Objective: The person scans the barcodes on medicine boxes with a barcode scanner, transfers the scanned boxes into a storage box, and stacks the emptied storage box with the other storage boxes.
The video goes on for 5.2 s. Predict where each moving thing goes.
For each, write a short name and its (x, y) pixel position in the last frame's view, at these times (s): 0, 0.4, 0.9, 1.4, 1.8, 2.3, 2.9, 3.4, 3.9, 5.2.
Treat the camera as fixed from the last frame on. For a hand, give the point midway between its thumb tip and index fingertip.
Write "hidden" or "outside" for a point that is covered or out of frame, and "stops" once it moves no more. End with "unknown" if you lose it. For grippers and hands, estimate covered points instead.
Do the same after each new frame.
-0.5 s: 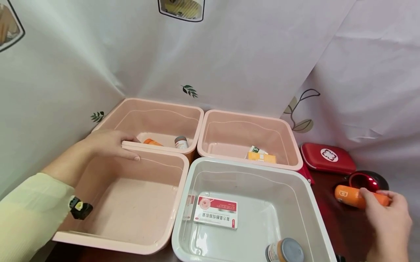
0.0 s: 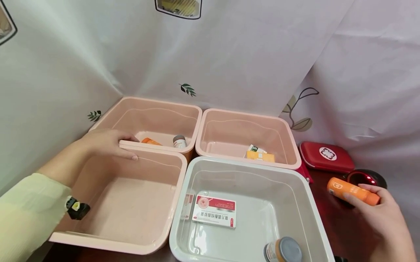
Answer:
orange tube bottle: (353, 192) (348, 192) (350, 190) (347, 192) (343, 181) (344, 179) (350, 206) (349, 196) (345, 190) hidden
right hand: (355, 191) (351, 192) (357, 192) (352, 191) (350, 189) (352, 191) (350, 208) (358, 190) (355, 184) unknown

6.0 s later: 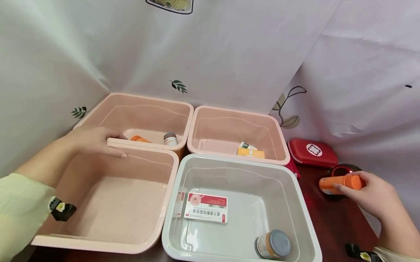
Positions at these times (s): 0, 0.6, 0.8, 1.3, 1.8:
orange tube bottle: (341, 183) (343, 184) (342, 186) (340, 186) (343, 171)
right hand: (345, 182) (345, 181) (344, 183) (345, 181) (345, 173)

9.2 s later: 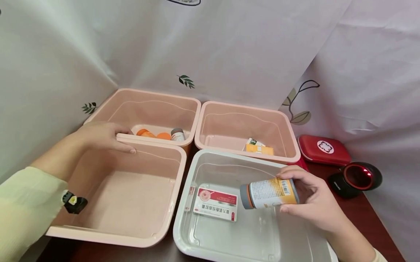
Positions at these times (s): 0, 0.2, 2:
white and yellow bottle with grey cap: (269, 193) (277, 191) (335, 193)
right hand: (280, 195) (287, 191) (348, 204)

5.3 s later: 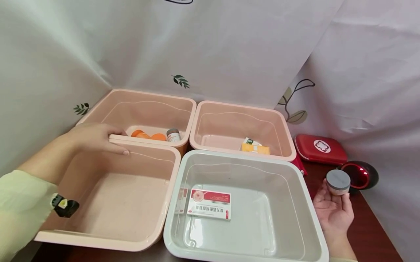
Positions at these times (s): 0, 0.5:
white and yellow bottle with grey cap: (337, 183) (330, 178)

